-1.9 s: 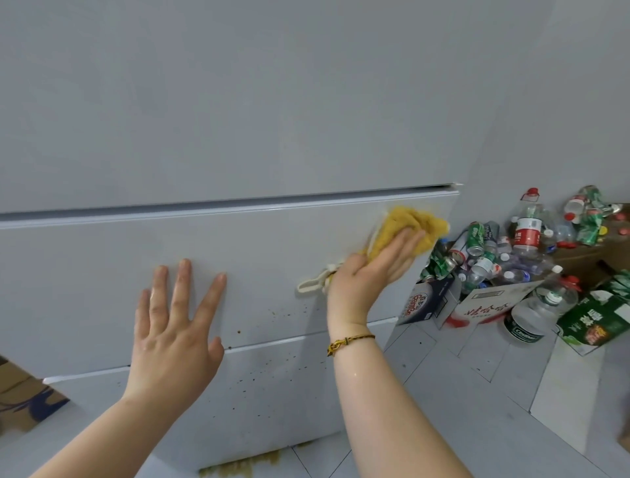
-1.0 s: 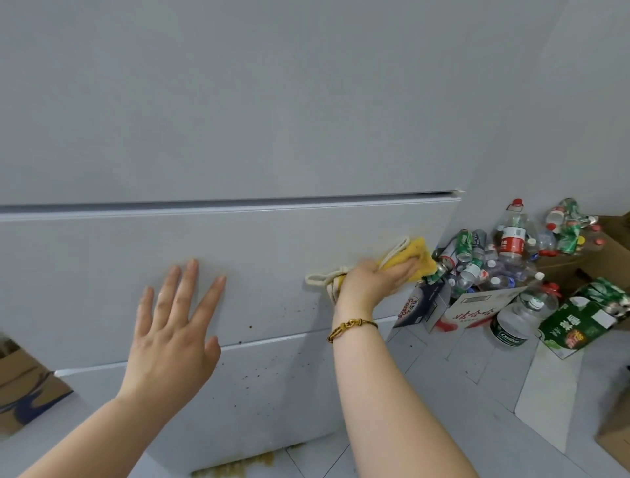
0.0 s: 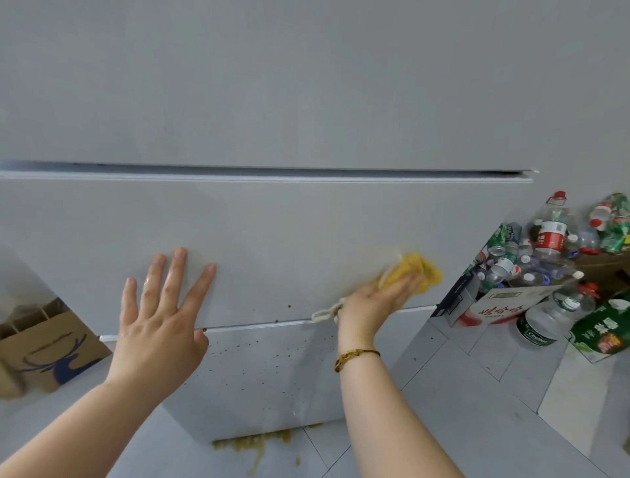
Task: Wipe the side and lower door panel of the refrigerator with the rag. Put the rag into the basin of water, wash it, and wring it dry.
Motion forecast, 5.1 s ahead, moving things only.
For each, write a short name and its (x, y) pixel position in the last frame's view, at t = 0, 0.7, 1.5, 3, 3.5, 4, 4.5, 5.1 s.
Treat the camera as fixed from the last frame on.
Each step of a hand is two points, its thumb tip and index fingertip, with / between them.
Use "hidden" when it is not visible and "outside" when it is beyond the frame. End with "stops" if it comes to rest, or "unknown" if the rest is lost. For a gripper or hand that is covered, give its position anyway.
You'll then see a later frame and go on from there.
yellow rag with white trim: (406, 276) (301, 309) (272, 318) (62, 258) (5, 389) outside hidden hidden
left hand: (194, 347)/(207, 263) (197, 318)/(197, 256) (60, 345)/(53, 269) (15, 343)/(49, 281) outside outside unknown
right hand: (379, 289)/(415, 271) (296, 324)/(261, 312) (268, 327)/(232, 315) (35, 270)/(10, 244) (8, 381)/outside outside unknown

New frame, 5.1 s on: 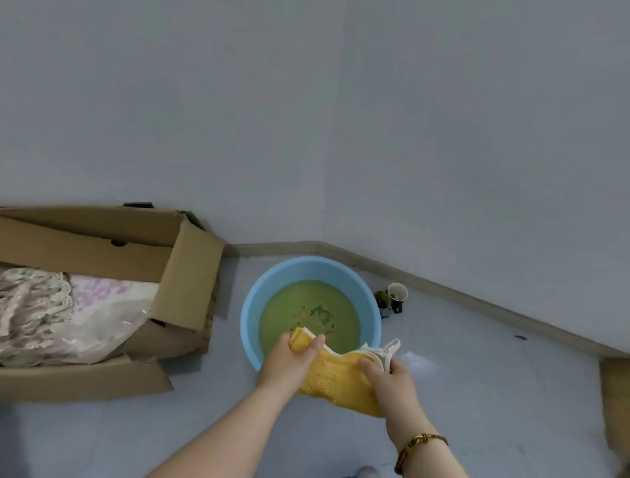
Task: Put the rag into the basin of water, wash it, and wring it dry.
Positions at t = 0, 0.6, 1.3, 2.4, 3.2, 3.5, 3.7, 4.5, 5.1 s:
yellow rag with white trim: (337, 376) (307, 331) (303, 323) (304, 328) (303, 323) (300, 326) (306, 329) (306, 318) (307, 323)
left hand: (319, 330)/(299, 331) (297, 316)/(290, 320) (289, 304)/(289, 307) (293, 304)/(288, 308) (292, 297)/(302, 307) (292, 302)/(304, 315) (297, 304)/(306, 316) (285, 291)/(307, 309) (302, 335)/(301, 321)
right hand: (361, 354)/(368, 349) (309, 316)/(316, 314) (310, 308)/(310, 308) (305, 317)/(310, 316) (301, 308)/(305, 312) (301, 311)/(303, 324) (309, 306)/(307, 317) (314, 305)/(313, 302) (310, 318)/(306, 317)

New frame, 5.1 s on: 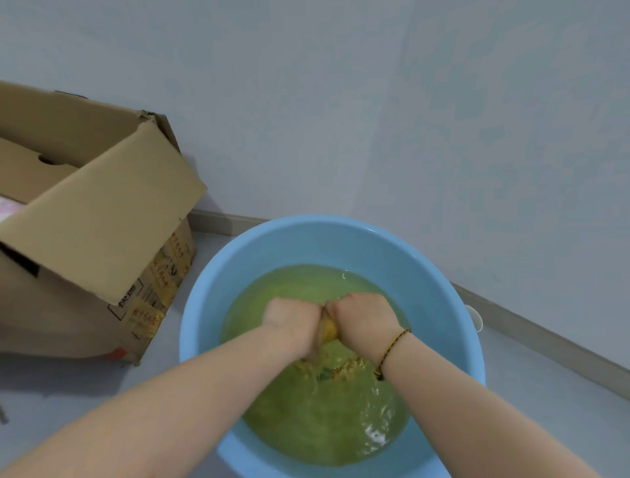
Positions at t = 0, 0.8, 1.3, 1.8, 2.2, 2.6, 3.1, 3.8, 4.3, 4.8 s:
yellow rag with white trim: (328, 325) (315, 321) (304, 321) (316, 322) (355, 240) outside hidden hidden hidden hidden
left hand: (316, 347)/(316, 319) (300, 273)/(327, 296) (282, 242)/(289, 278) (299, 255)/(299, 286) (341, 217)/(340, 211) outside unknown
right hand: (337, 316)/(327, 312) (335, 295)/(325, 294) (284, 346)/(302, 345) (300, 354)/(315, 350) (339, 275)/(352, 277) unknown

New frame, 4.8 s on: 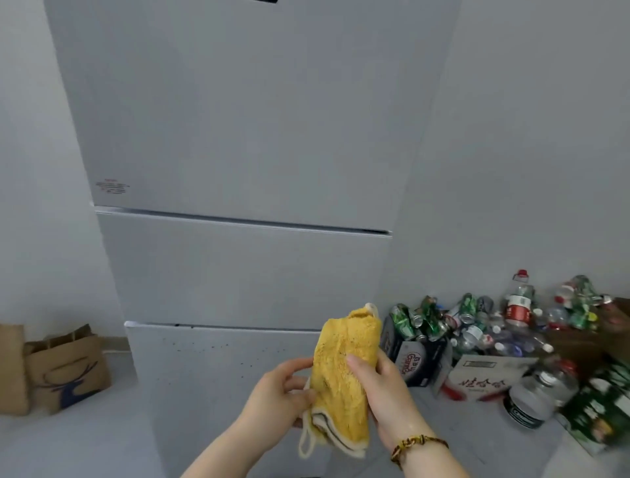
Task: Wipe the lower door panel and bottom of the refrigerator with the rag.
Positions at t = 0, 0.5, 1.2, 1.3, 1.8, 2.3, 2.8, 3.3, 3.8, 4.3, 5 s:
yellow rag with white trim: (345, 379) (424, 307) (380, 262) (384, 267) (388, 289) (376, 288) (389, 329) (383, 327) (386, 311) (384, 277) (392, 263)
left hand: (313, 387)/(318, 360) (363, 278)/(357, 248) (354, 277)/(358, 244) (355, 280)/(358, 245) (375, 278)/(367, 247) (379, 281)/(369, 248) (367, 282)/(369, 248) (370, 282)/(363, 249) (364, 285)/(365, 249) (373, 279)/(367, 248) (364, 283)/(362, 251)
right hand: (342, 350)/(341, 345) (424, 283)/(427, 274) (386, 267)/(375, 259) (393, 270)/(377, 266) (397, 301)/(386, 286) (378, 303)/(373, 272) (388, 325)/(376, 302) (381, 321)/(368, 300) (382, 303)/(372, 276) (382, 280)/(376, 252) (387, 279)/(393, 246)

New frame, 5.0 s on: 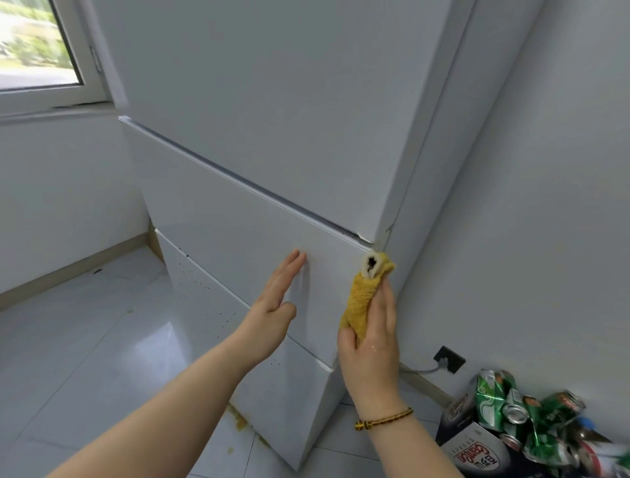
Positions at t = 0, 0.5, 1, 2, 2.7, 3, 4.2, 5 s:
yellow rag with white trim: (363, 298) (255, 273) (233, 257) (192, 258) (205, 279) (167, 262) (215, 317) (216, 307)
white speckled refrigerator door: (244, 370) (244, 370) (244, 370) (244, 370) (251, 339) (228, 349) (220, 352) (226, 347)
left hand: (293, 303)/(309, 253) (185, 260)/(203, 228) (146, 240)/(146, 220) (158, 245)/(161, 248) (154, 247)/(161, 249) (130, 259)/(132, 262) (129, 261)/(137, 259) (153, 247)/(154, 232)
right hand: (347, 319)/(372, 269) (252, 291)/(258, 254) (222, 270)/(235, 246) (188, 272)/(194, 253) (199, 290)/(207, 273) (170, 266)/(162, 244) (209, 316)/(215, 298) (213, 305)/(213, 289)

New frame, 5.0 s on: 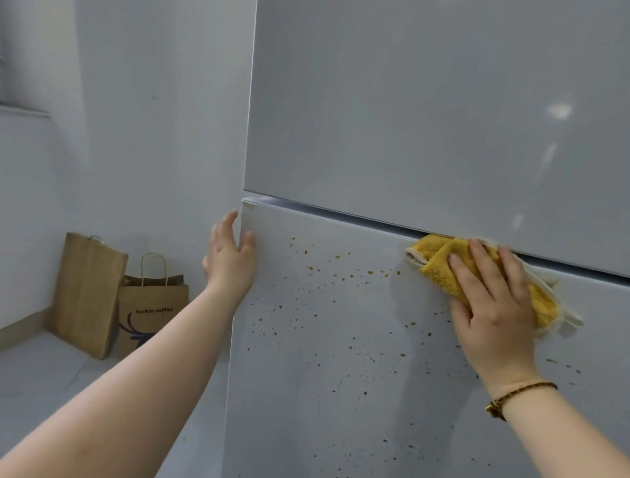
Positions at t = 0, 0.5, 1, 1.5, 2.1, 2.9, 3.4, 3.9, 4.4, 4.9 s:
yellow rag with white trim: (477, 279) (370, 294) (335, 328) (384, 247) (311, 274) (282, 280) (306, 306) (358, 316) (388, 332) (433, 351)
left hand: (247, 229)/(236, 207) (259, 256)/(254, 204) (260, 256)/(262, 207) (261, 254)/(264, 208) (256, 252)/(264, 210) (243, 253)/(262, 205) (276, 262)/(282, 216) (315, 276)/(288, 218) (321, 281)/(288, 220) (343, 283)/(309, 224)
right hand: (456, 283)/(458, 247) (364, 309)/(362, 275) (318, 327)/(302, 313) (378, 250)/(386, 245) (300, 290)/(285, 267) (269, 306)/(262, 288) (298, 329)/(290, 311) (353, 326)/(329, 308) (380, 336)/(355, 323) (426, 354)/(396, 343)

